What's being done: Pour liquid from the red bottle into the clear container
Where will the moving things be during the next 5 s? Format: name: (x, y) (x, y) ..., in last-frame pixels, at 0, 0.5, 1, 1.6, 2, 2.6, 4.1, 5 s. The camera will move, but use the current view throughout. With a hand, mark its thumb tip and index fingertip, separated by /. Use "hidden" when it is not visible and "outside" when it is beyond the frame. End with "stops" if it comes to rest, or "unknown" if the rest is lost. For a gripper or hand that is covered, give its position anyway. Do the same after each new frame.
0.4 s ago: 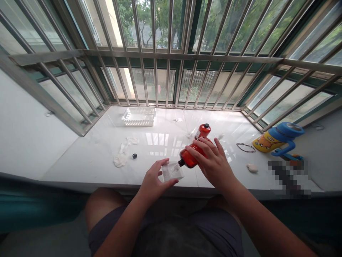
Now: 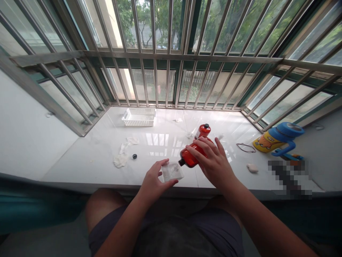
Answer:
red bottle with black neck: (193, 154) (196, 152) (196, 152) (195, 150) (195, 150) (195, 149) (193, 147) (191, 146)
right hand: (201, 156)/(188, 148) (201, 155)/(188, 147) (202, 155)/(188, 148) (201, 154)/(188, 147) (201, 154)/(188, 147) (201, 153)/(187, 147) (199, 150)/(184, 146) (195, 151)/(181, 148)

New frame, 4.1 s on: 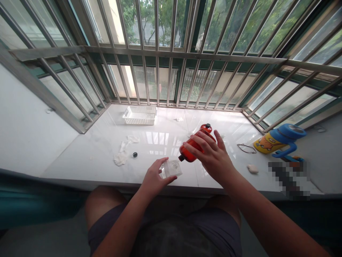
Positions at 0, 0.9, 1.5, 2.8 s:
red bottle with black neck: (195, 146) (193, 146) (191, 146) (187, 154)
right hand: (201, 149)/(185, 145) (197, 150)/(183, 147) (193, 152)/(180, 149) (193, 157)/(181, 149)

